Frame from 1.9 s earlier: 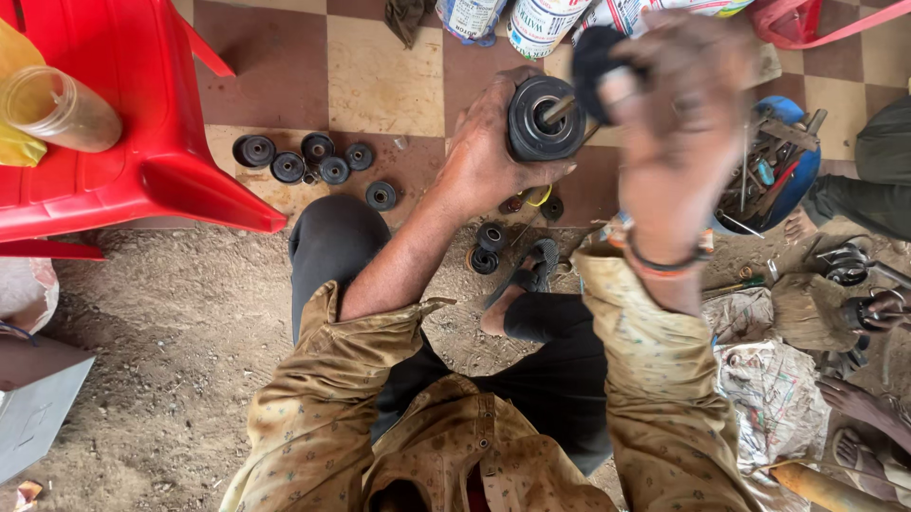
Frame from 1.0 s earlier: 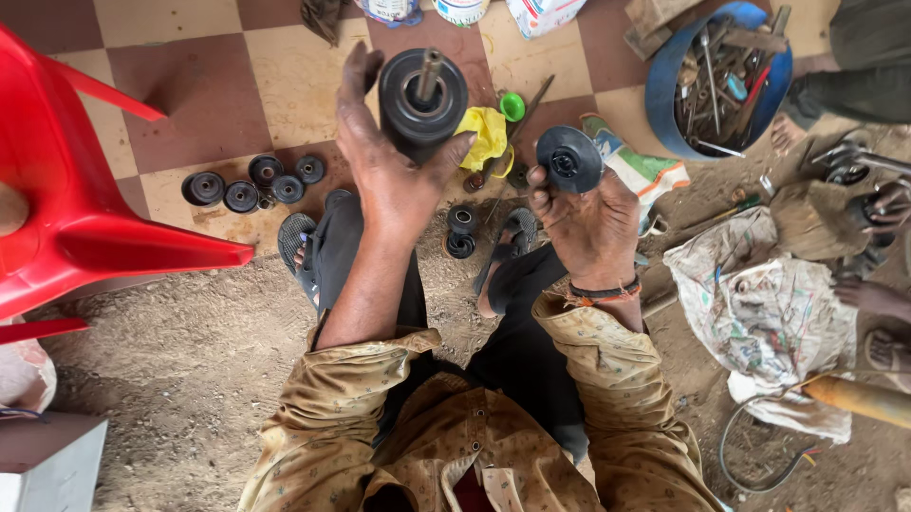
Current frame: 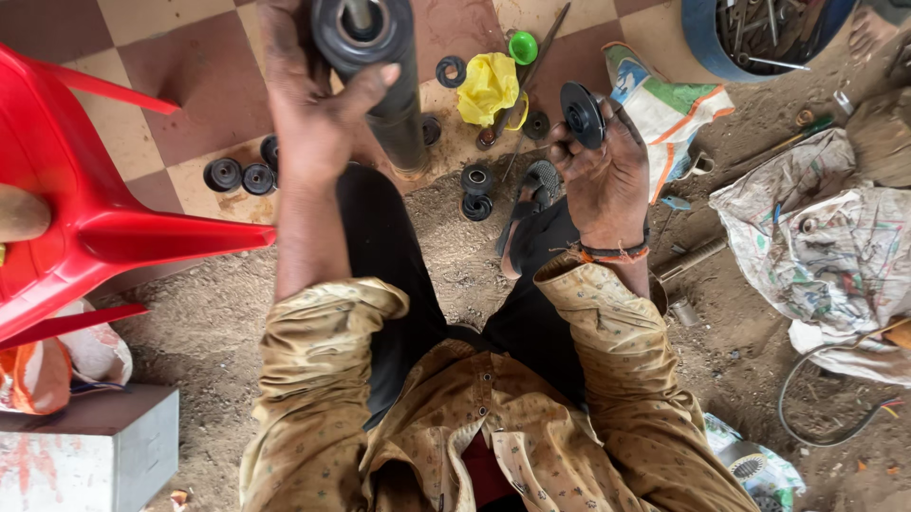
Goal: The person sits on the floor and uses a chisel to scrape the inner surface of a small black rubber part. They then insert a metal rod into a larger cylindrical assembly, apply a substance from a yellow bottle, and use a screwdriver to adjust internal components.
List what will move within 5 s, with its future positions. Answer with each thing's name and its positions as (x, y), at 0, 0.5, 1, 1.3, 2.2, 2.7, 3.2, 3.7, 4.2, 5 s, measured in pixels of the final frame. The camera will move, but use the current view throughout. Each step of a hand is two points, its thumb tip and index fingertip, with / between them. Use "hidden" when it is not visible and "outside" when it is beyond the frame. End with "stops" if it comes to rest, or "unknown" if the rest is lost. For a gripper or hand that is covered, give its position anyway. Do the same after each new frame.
black plastic disc with hub: (581, 115) (600, 112) (627, 141) (620, 198) (651, 212) (679, 232) (692, 257) (656, 187) (718, 214) (599, 214)
long metal file with handle: (524, 80) (524, 80) (524, 80) (524, 80) (524, 80) (535, 69) (552, 70) (612, 67) (575, 226) (517, 241)
left hand: (398, 72)/outside (380, 79)/outside (418, 95)/(270, 14) (396, 126)/(253, 74) (532, 144)/(521, 143) (527, 125)/(508, 101) (551, 106)/(532, 116) (572, 143)/(565, 139) (492, 298)/(486, 291) (483, 322)/(480, 280)
right hand: (619, 121)/(602, 107) (637, 116)/(619, 99) (654, 152)/(643, 133) (647, 201)/(641, 187) (660, 224)/(676, 186) (680, 250)/(702, 218) (712, 265)/(717, 242) (676, 197)/(673, 166) (770, 238)/(750, 187) (584, 226)/(616, 192)

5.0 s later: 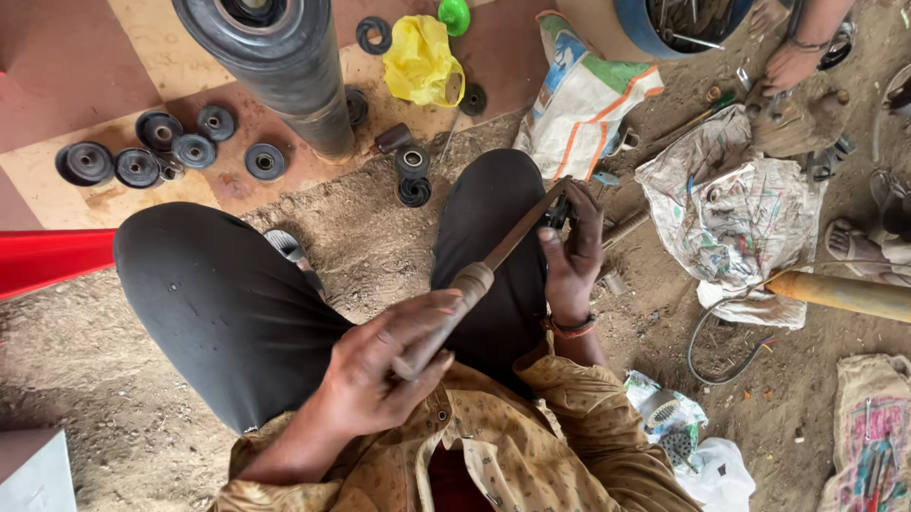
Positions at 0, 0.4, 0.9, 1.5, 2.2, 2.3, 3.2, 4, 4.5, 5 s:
black plastic disc with hub: (557, 213) (579, 253) (566, 264) (562, 265) (556, 264) (561, 310) (560, 277) (554, 326) (548, 325) (553, 336)
long metal file with handle: (488, 267) (544, 291) (587, 311) (571, 318) (568, 323) (568, 325) (574, 332) stops
left hand: (451, 354)/(445, 310) (512, 459)/(476, 418) outside/(572, 476) (640, 511)/(599, 477) (607, 511)/(583, 500) (609, 509)/(579, 501) outside/(618, 511) outside/(591, 495) (628, 505)/(584, 500) outside/(565, 507)
right hand: (542, 227)/(573, 189) (612, 241)/(575, 226) (613, 257)/(548, 236) (586, 263)/(549, 242) (573, 274)/(541, 260) (578, 291)/(540, 277) (585, 271)/(551, 257) (542, 263)/(536, 258) (548, 280)/(536, 272) (573, 290)/(538, 285)

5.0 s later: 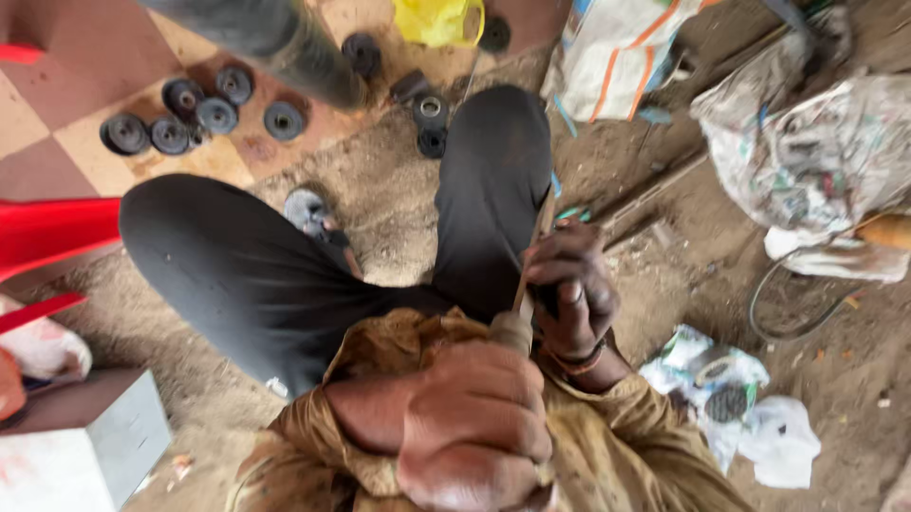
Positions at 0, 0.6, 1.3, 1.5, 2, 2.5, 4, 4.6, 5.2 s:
black plastic disc with hub: (547, 294) (562, 226) (553, 288) (554, 280) (559, 215) (563, 212) (554, 234) (556, 246) (564, 245)
long metal file with handle: (521, 299) (524, 297) (512, 306) (519, 311) (510, 305) (504, 302) (522, 330) (520, 331) (507, 324)
left hand: (556, 482)/(520, 472) (581, 475)/(550, 462) (578, 487)/(538, 468) (566, 494)/(525, 472) (552, 500)/(531, 472) (566, 492)/(534, 472) outside/(536, 510) outside outside/(536, 511)
right hand: (568, 243)/(532, 239) (587, 218)/(548, 212) (537, 238)/(535, 219) (583, 245)/(536, 232) (586, 214)/(553, 185) (605, 201)/(543, 185) (585, 227)/(555, 219) (565, 229)/(550, 214) (596, 239)/(547, 222)

